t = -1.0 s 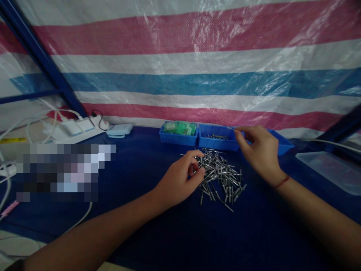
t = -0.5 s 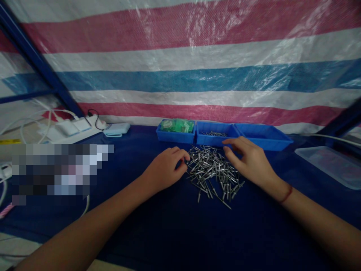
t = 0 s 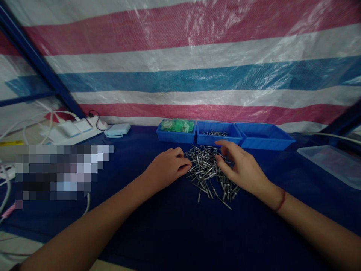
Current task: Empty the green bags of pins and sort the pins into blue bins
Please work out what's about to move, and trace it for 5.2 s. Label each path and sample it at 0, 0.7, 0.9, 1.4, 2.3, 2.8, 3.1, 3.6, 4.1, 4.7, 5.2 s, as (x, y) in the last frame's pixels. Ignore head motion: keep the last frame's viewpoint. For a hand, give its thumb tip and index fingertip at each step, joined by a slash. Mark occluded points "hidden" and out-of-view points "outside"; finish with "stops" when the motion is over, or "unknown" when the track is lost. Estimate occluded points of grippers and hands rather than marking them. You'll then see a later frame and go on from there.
silver metal pin: hidden hidden hidden (195, 166) (203, 166) (205, 164) (204, 169) (205, 171) (223, 123) hidden hidden
left hand: (190, 167)/(191, 167) (187, 170)/(187, 174) (182, 163)/(182, 167) (192, 163)/(193, 166) (201, 170)/(202, 170) (200, 167)/(202, 166) (199, 166)/(203, 168) (200, 166)/(199, 174) (190, 164)/(192, 162) (189, 166)/(195, 165) (195, 182)/(195, 181)
right hand: (217, 157)/(214, 144) (212, 163)/(210, 147) (212, 162)/(211, 146) (203, 174)/(198, 172) (202, 174)/(199, 179) (206, 169)/(205, 167) (208, 173)/(202, 170) (208, 174)/(208, 178) (223, 127)/(222, 125) (224, 153)/(221, 149) (222, 158)/(218, 155)

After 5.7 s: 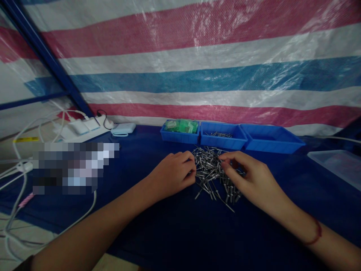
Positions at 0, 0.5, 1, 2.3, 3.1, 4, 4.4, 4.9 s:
left hand: (195, 173)/(194, 174) (208, 169)/(210, 172) (214, 177)/(213, 180) (209, 169)/(206, 170) (192, 163)/(198, 162) (201, 175)/(202, 179) (204, 180)/(203, 177) (201, 182)/(200, 180)
right hand: (223, 163)/(218, 160) (214, 176)/(210, 174) (213, 174)/(213, 174) (216, 171)/(214, 175) (226, 143)/(224, 143) (219, 162)/(212, 162) (218, 166)/(211, 166) (216, 184)/(210, 181)

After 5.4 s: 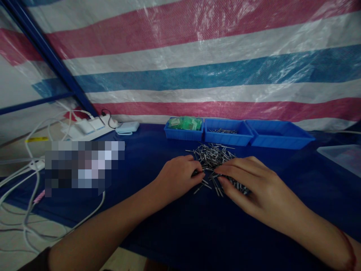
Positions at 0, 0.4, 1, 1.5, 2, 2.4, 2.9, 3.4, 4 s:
left hand: (204, 174)/(200, 175) (203, 174)/(201, 177) (202, 170)/(200, 174) (210, 163)/(212, 167) (214, 166)/(214, 170) (212, 168)/(213, 165) (219, 169)/(219, 171) (221, 175)/(220, 180) (215, 166)/(217, 165)
right hand: (222, 181)/(214, 178) (222, 181)/(214, 177) (221, 180)/(213, 178) (221, 171)/(216, 166) (220, 171)/(217, 171) (222, 168)/(220, 169) (219, 170)/(219, 168) (220, 171)/(217, 170) (223, 167)/(217, 164)

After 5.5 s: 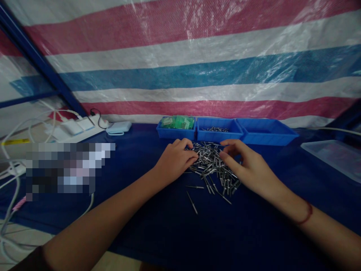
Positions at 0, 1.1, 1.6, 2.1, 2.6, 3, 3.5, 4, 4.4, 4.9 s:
silver metal pin: hidden (210, 158) (210, 162) (212, 162) (208, 161) (223, 117) hidden hidden hidden hidden
left hand: (196, 159)/(198, 159) (206, 160)/(207, 163) (212, 166)/(214, 167) (211, 167)/(214, 168) (206, 162)/(207, 160) (197, 156)/(198, 143) (203, 167)/(203, 168) (204, 171)/(201, 170) (198, 159)/(199, 162) (208, 167)/(211, 166)
right hand: (220, 153)/(220, 145) (212, 162)/(210, 159) (211, 167)/(211, 162) (212, 166)/(208, 162) (209, 168)/(205, 167) (225, 122)/(224, 128) (223, 150)/(221, 148) (220, 156)/(215, 154) (215, 165)/(211, 168) (213, 165)/(209, 167)

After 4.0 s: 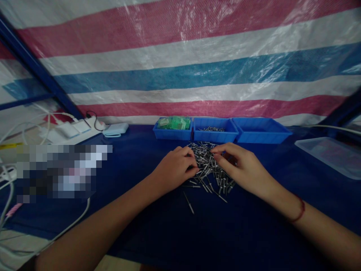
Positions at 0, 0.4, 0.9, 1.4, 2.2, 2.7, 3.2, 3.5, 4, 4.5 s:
silver metal pin: hidden hidden (204, 162) (205, 162) (205, 162) (218, 117) hidden hidden hidden hidden
left hand: (200, 170)/(197, 170) (194, 159)/(195, 162) (203, 166)/(206, 166) (207, 168)/(209, 168) (201, 164)/(200, 162) (186, 152)/(188, 150) (194, 164)/(200, 158) (191, 165)/(191, 165) (191, 163)/(197, 157) (194, 164)/(194, 158)
right hand: (215, 155)/(211, 154) (210, 164)/(207, 167) (207, 165)/(204, 167) (210, 165)/(204, 162) (207, 167)/(203, 165) (221, 120)/(220, 122) (212, 152)/(207, 146) (202, 167)/(197, 163) (203, 164)/(199, 164) (204, 165)/(199, 165)

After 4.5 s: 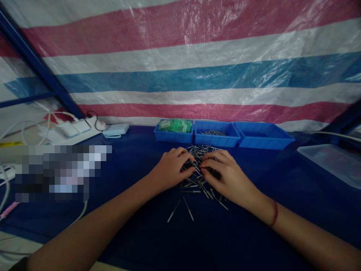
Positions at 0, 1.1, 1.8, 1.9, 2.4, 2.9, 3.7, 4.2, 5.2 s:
left hand: (195, 169)/(195, 162) (190, 165)/(193, 164) (190, 162)/(189, 165) (191, 159)/(191, 161) (202, 164)/(202, 162) (202, 166)/(203, 165) (201, 164)/(200, 160) (183, 155)/(189, 149) (193, 167)/(197, 165)
right hand: (204, 169)/(200, 169) (204, 170)/(198, 168) (204, 168)/(200, 170) (206, 166)/(202, 168) (205, 163)/(204, 163) (205, 164)/(202, 159) (207, 161)/(203, 162) (214, 147)/(211, 147) (203, 169)/(199, 170)

